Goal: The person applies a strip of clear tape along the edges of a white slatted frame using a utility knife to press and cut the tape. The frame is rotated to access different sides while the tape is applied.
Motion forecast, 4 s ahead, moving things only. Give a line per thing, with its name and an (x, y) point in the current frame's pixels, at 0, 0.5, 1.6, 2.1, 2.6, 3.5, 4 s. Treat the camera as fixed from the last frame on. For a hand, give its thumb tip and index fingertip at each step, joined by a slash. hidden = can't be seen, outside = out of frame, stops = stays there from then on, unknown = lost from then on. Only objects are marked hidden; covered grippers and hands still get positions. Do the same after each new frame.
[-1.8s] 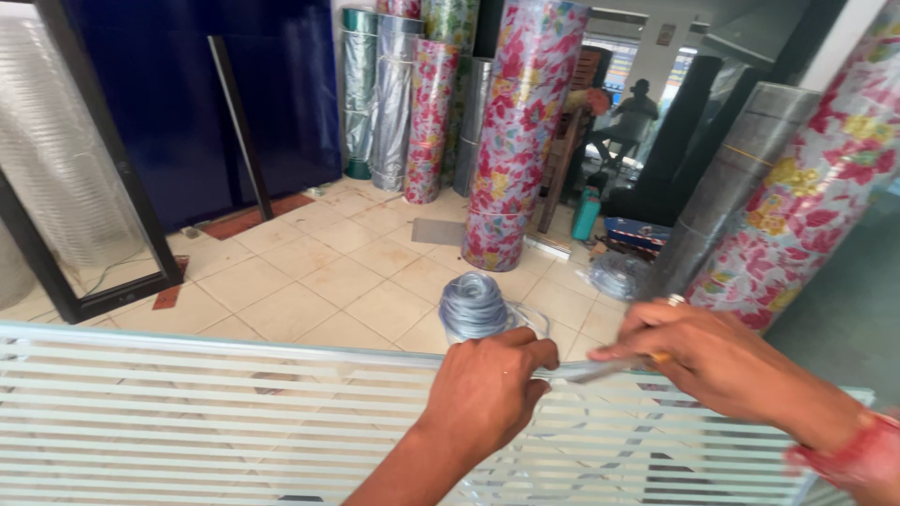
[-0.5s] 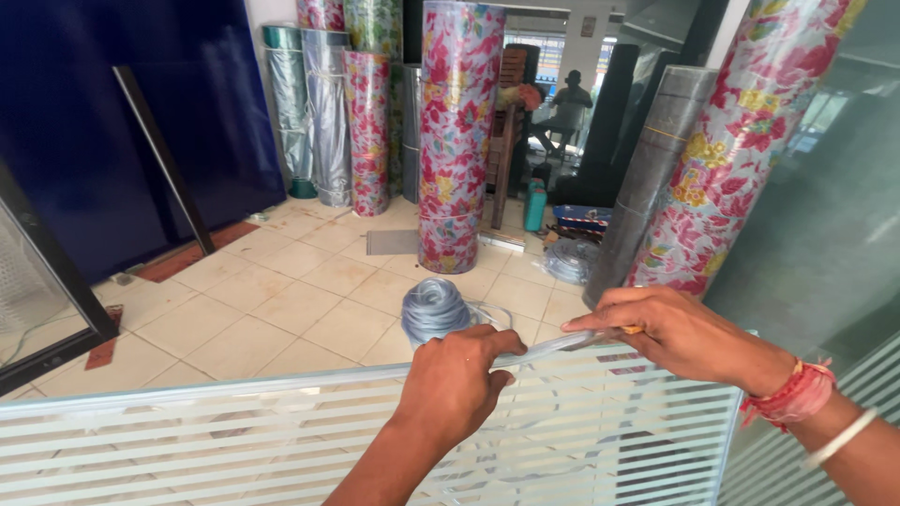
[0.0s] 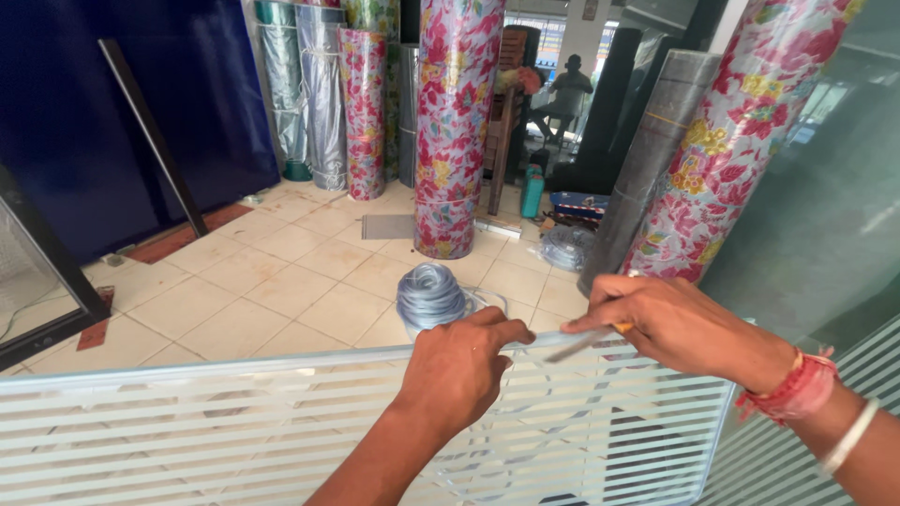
white striped glass panel: (330, 429) (337, 431) (363, 442) (364, 433) (362, 446) (372, 448) (368, 454)
orange-handled utility knife: (607, 332) (614, 335) (733, 296) (701, 348) (669, 323) (674, 353) (666, 380)
clear plastic edging strip: (548, 339) (555, 343) (630, 334) (612, 346) (611, 334) (616, 347) (612, 349)
left hand: (505, 364)/(526, 341) (517, 367)/(533, 343) (552, 370)/(558, 347) (547, 371)/(559, 349) (575, 359)/(579, 335) (585, 363)/(600, 338) (584, 359)/(609, 340)
right hand: (622, 335)/(557, 324) (619, 346)/(557, 328) (689, 342)/(682, 309) (678, 382)/(659, 359) (661, 334)/(622, 318) (683, 348)/(624, 326) (677, 383)/(624, 328)

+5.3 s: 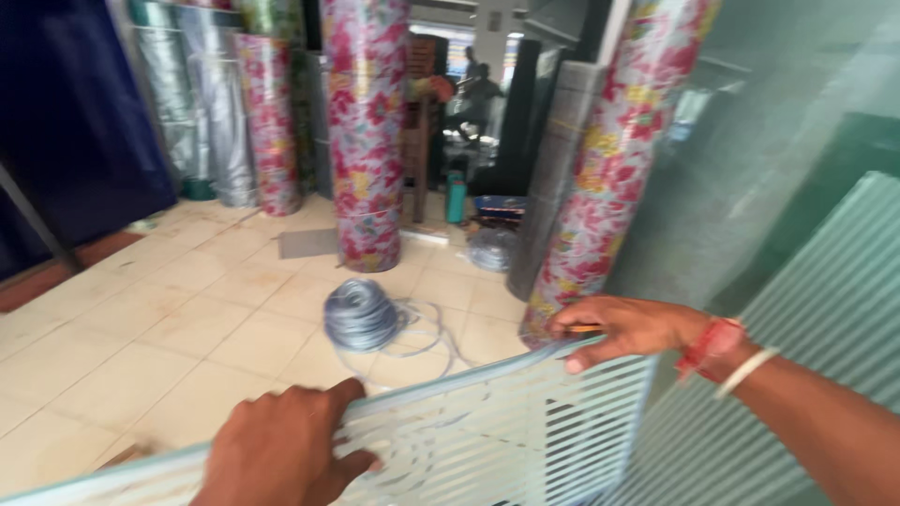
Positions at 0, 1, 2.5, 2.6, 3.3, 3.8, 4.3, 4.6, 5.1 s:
white striped glass panel: (408, 457) outside outside (284, 504) (253, 496) (278, 490) (290, 490) (282, 489) (282, 487)
orange-handled utility knife: (579, 329) (597, 329) (538, 367) (539, 359) (590, 264) (636, 306) (578, 310) (574, 338) (570, 351)
clear plastic edging strip: (520, 360) (523, 362) (503, 381) (501, 377) (516, 333) (532, 344) (512, 351) (506, 356) (511, 362)
left hand: (372, 467)/(362, 392) outside/(84, 476) (472, 418)/(476, 384) (472, 411)/(474, 381) (454, 385)/(453, 363) (460, 396)/(467, 365) (488, 394)/(476, 357) (483, 392)/(478, 364) (493, 399)/(486, 364)
right hand: (575, 367)/(559, 335) (593, 395)/(574, 349) (542, 447)/(531, 395) (543, 436)/(534, 392) (571, 319)/(570, 295) (612, 345)/(580, 324) (550, 338)/(521, 332) (590, 346)/(521, 339) (587, 352)/(515, 342)

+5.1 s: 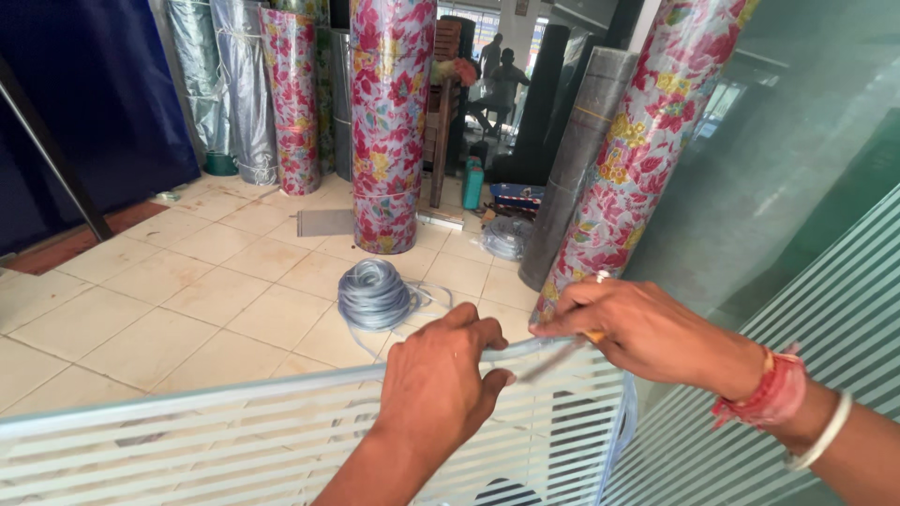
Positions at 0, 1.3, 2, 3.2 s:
white striped glass panel: (295, 450) (337, 437) (327, 438) (367, 437)
orange-handled utility knife: (584, 339) (656, 323) (641, 337) (712, 350)
clear plastic edging strip: (523, 346) (578, 336) (585, 341) (632, 341)
left hand: (503, 381)/(498, 347) (540, 418)/(534, 341) (561, 412)/(555, 343) (580, 443)/(595, 342)
right hand: (600, 341)/(529, 326) (619, 337)/(588, 318) (649, 346)/(576, 328) (675, 360)/(647, 330)

